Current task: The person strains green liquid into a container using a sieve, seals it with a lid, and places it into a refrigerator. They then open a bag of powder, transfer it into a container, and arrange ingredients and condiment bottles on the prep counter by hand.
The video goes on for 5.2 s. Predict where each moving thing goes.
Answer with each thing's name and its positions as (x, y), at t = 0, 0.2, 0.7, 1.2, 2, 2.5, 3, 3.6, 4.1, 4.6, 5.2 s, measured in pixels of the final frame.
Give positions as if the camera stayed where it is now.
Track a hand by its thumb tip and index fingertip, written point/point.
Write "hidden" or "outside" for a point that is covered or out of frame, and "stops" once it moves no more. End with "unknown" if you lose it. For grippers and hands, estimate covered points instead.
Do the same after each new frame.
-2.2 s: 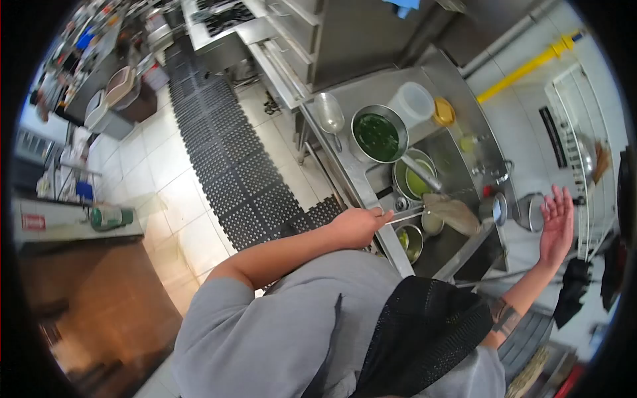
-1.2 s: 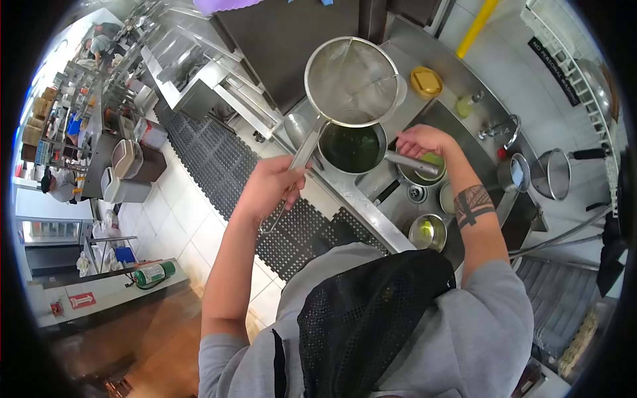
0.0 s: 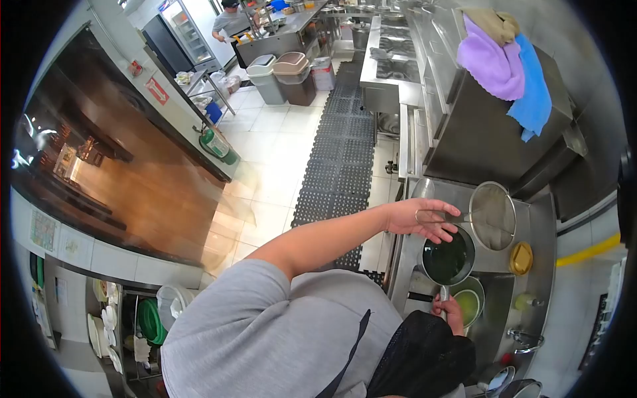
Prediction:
steel saucepan with steel handle: (448, 255) (454, 277) (505, 295) (541, 252) (540, 223) stops
left hand: (445, 218)/(457, 216) (446, 230)/(451, 220) (432, 211)/(436, 208) (438, 208)/(445, 208) (439, 222)/(445, 219) stops
right hand: (439, 304)/(438, 299) (435, 319)/(437, 313) (473, 330)/(474, 326) (522, 282)/(520, 290) (526, 258)/(525, 262) stops

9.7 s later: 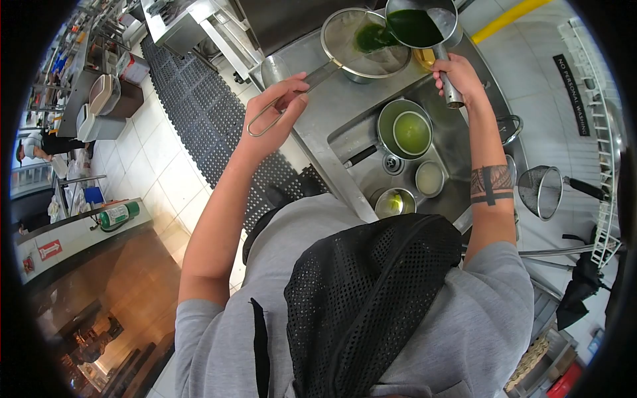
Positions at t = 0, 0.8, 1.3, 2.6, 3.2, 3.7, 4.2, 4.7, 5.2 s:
left hand: (303, 100)/(306, 88) (309, 97)/(312, 86) (314, 95)/(311, 86) (313, 100)/(312, 88) (312, 104)/(311, 91) stops

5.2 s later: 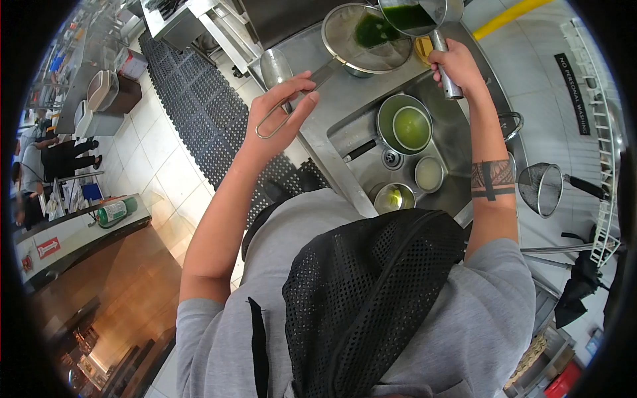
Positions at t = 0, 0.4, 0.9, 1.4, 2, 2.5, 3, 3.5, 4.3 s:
large long-handled mesh sieve: (367, 38) (367, 38) (366, 38) (366, 38) (373, 39) (382, 41) (381, 37) (383, 38) (387, 41)
steel saucepan with steel handle: (415, 12) (412, 12) (408, 13) (401, 14) (457, 76) (401, 165) (398, 160) (433, 167) (444, 175)
left hand: (315, 98)/(312, 86) (314, 99)/(312, 86) (314, 99)/(311, 86) (314, 98)/(311, 86) (314, 100)/(313, 87) (316, 96)/(316, 84) (314, 105)/(312, 93) (317, 102)/(315, 89) (298, 93)/(311, 90)

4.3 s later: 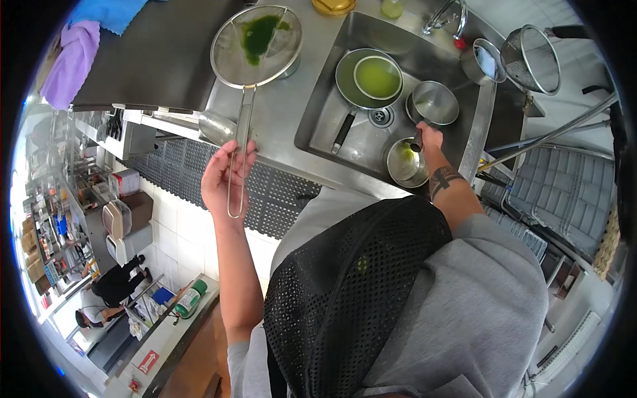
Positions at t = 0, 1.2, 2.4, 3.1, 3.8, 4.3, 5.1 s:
large long-handled mesh sieve: (257, 46) (250, 42) (253, 42) (234, 50) (217, 69) (237, 58) (257, 43)
steel saucepan with steel handle: (434, 103) (425, 99) (426, 95) (419, 61) (423, 60) (408, 71) (354, 28)
left hand: (223, 155)/(233, 142) (241, 153)/(248, 134) (242, 150)/(251, 131) (242, 147)/(249, 136) (222, 158)/(227, 153) (225, 155)/(233, 144) (228, 153)/(238, 140)
right hand: (418, 124)/(420, 129) (433, 108)/(443, 104) (418, 130)/(418, 133) (420, 88)/(423, 92) (427, 86)/(429, 90) (417, 88)/(419, 92) (402, 19)/(388, 35)

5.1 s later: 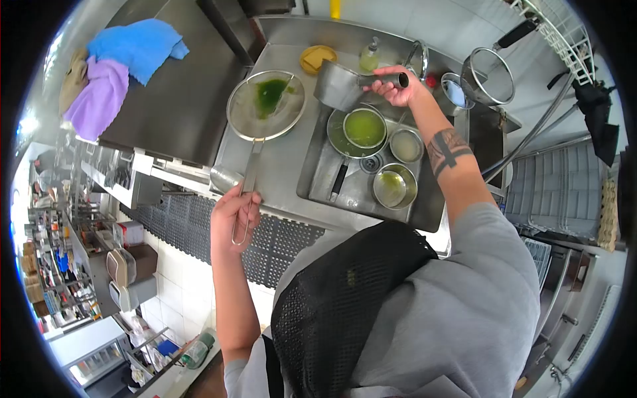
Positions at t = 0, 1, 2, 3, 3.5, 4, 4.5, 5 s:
large long-handled mesh sieve: (266, 104) (270, 105) (265, 108) (234, 136) (237, 133) (250, 115) (247, 95) (252, 83)
steel saucepan with steel handle: (338, 87) (393, 123) (403, 123) hidden hidden hidden hidden hidden
left hand: (246, 194)/(254, 184) (250, 192)/(259, 180) (247, 192)/(252, 185) (240, 204)/(246, 198) (260, 206)/(264, 205) (296, 214)/(303, 212) (250, 267)/(252, 267) (221, 269)/(226, 272)
right hand: (376, 72)/(366, 88) (422, 107)/(421, 122) (402, 169)/(411, 155) (579, 60)/(582, 64) (490, 27)/(489, 17) (298, 171)/(296, 168) (295, 162)/(299, 152) (283, 164)/(289, 156)

